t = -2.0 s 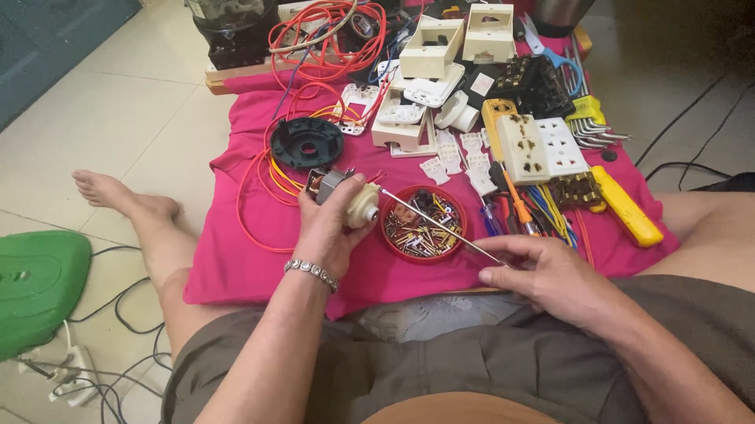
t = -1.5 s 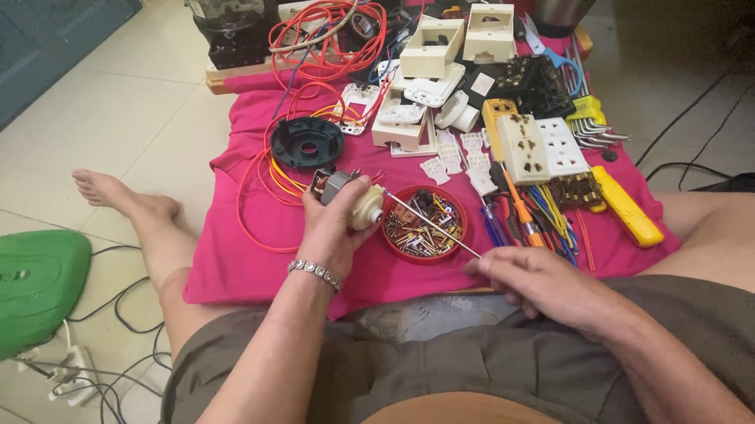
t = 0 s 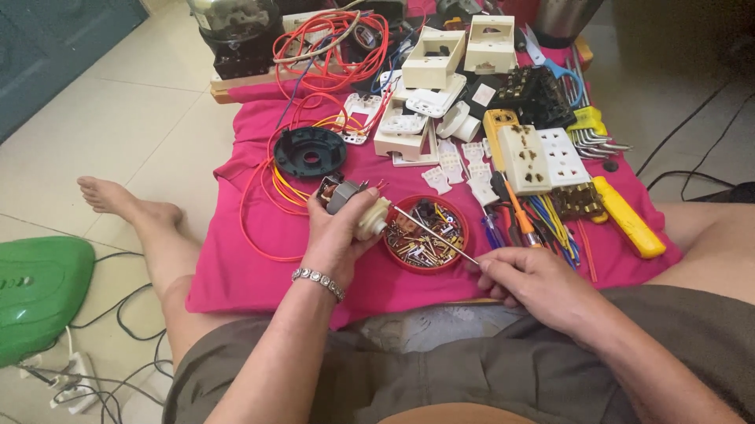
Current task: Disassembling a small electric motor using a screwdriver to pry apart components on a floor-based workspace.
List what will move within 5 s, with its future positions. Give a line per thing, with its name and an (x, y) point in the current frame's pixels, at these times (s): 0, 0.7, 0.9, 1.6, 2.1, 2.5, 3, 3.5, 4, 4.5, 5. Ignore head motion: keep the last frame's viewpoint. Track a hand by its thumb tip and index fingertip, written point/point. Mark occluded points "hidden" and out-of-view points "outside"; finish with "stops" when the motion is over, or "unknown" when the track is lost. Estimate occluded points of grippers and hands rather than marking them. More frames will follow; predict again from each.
long screwdriver with red handle: (480, 265) (488, 254) (465, 221) (424, 197) (433, 201) (428, 197) (409, 207) (421, 209) (424, 213) (493, 198) (506, 180)
round cream plastic motor cap: (376, 221) (376, 222) (376, 222) (376, 221) (371, 223) (370, 219) (387, 211) (390, 213) (388, 219) (453, 185) (466, 182)
left hand: (380, 189)/(333, 187) (379, 190)/(332, 186) (379, 190)/(331, 186) (381, 192)/(332, 181) (375, 191)/(325, 185) (368, 185)/(325, 184) (378, 176)/(336, 174) (391, 182)/(339, 172) (352, 174)/(332, 184) (338, 173)/(337, 182) (356, 180)/(341, 180)
right hand: (487, 267)/(475, 275) (486, 260)/(481, 257) (445, 228)/(448, 247) (397, 214)/(400, 217) (411, 219)/(413, 218) (405, 211)/(406, 218) (374, 207)/(385, 212) (380, 209)/(390, 213) (384, 216)/(392, 209) (451, 200)/(463, 170) (469, 197)/(487, 165)

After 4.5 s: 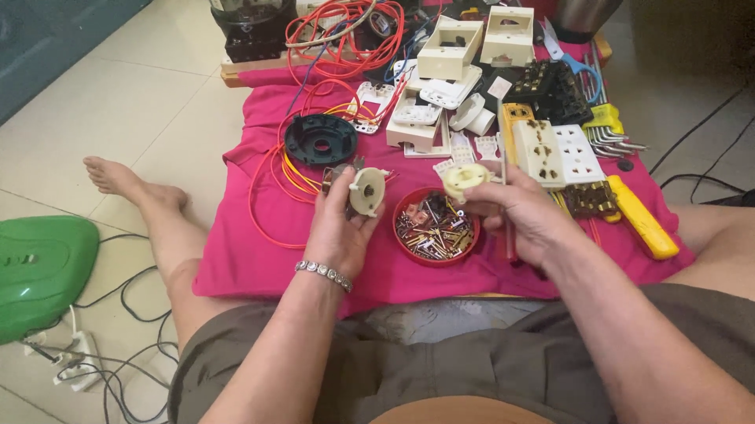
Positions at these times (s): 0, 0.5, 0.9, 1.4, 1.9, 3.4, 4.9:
small electric motor with cream end plate: (356, 187) (370, 194) (372, 183) stops
long screwdriver with red handle: (506, 194) (519, 177) (513, 178) (498, 209) (496, 255) (477, 253) (468, 247)
left hand: (350, 165)/(347, 174) (367, 171)/(350, 172) (370, 160)/(354, 163) (359, 158)/(358, 164) (363, 164)/(365, 165) (367, 166)/(368, 165) (372, 175)/(358, 161)
right hand: (463, 195)/(476, 165) (481, 193)/(500, 161) (480, 196)/(497, 172) (501, 236)/(486, 201) (504, 271)/(489, 248) (494, 263)/(469, 245) (479, 276)/(463, 243)

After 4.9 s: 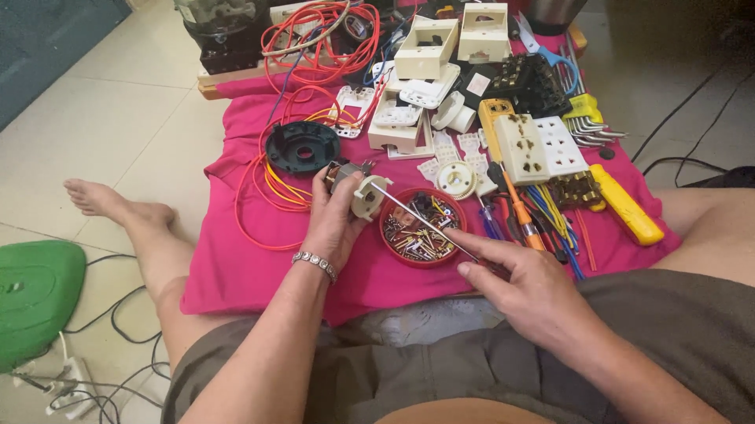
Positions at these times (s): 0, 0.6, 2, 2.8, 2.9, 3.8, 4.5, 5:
long screwdriver with red handle: (454, 244) (455, 258) (485, 250) (480, 254) (480, 255) (469, 255) stops
right hand: (467, 273)/(449, 240) (465, 272)/(437, 248) (502, 256)/(481, 260) (486, 255)/(468, 255) (488, 263)/(471, 254) (473, 266)/(464, 255) (460, 254)/(455, 251) (457, 257)/(453, 243)

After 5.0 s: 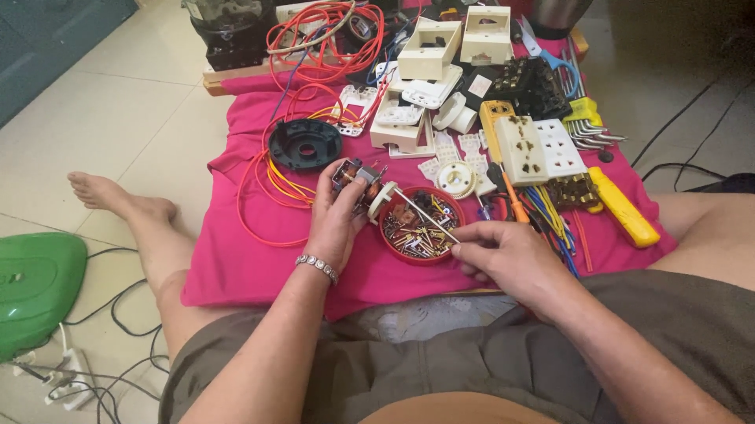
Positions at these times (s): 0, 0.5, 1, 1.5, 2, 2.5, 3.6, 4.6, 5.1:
small electric motor with cream end plate: (363, 187) (365, 188) (362, 186) (353, 176) (353, 185) (356, 186) (361, 188) (353, 191) (351, 198)
left hand: (365, 178)/(348, 158) (363, 177)/(347, 158) (359, 175)/(345, 158) (316, 146)/(335, 158) (318, 148)/(337, 160) (326, 146)/(345, 163) (343, 142)/(344, 160) (329, 163)/(343, 167) (343, 177)/(350, 179)
right hand: (457, 255)/(453, 242) (466, 256)/(459, 246) (474, 253)/(465, 244) (462, 264)/(455, 246) (464, 248)/(454, 245) (462, 248)/(452, 247) (464, 248)/(446, 252) (490, 259)/(460, 246) (482, 258)/(455, 250)

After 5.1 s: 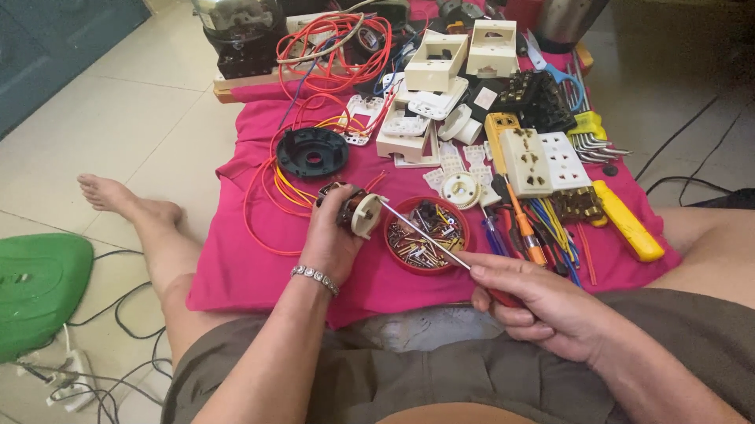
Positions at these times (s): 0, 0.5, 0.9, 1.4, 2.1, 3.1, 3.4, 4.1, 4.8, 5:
long screwdriver with red handle: (462, 264) (469, 259) (472, 259) (478, 256) (477, 255) (475, 258) (474, 261) (472, 260) (470, 252) (471, 254)
left hand: (345, 188)/(353, 190) (350, 185)/(356, 181) (359, 181)/(346, 183) (365, 179)/(346, 179) (371, 192)/(335, 174) (365, 192)/(332, 174) (364, 192)/(331, 174) (371, 196)/(334, 174) stops
right hand: (483, 271)/(456, 262) (488, 270)/(461, 258) (476, 275)/(463, 248) (489, 271)/(472, 248) (487, 268)/(476, 251) (484, 258)/(469, 268) (475, 281)/(472, 264) (474, 259)/(467, 266) (473, 259)/(468, 251) (468, 261)/(463, 249)

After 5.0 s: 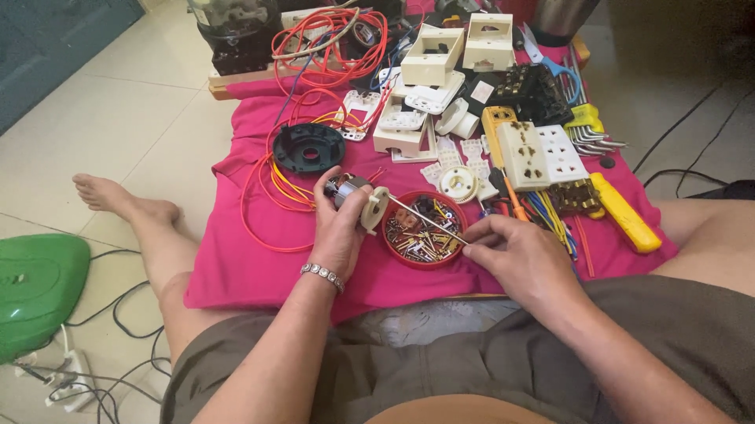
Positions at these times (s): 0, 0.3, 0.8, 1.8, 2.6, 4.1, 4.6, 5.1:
right hand: (470, 254)/(465, 242) (465, 257)/(459, 243) (457, 244)/(453, 237) (455, 242)/(449, 233) (456, 242)/(446, 228) (455, 242)/(447, 232) (455, 241)/(445, 230) (453, 236)/(441, 229)

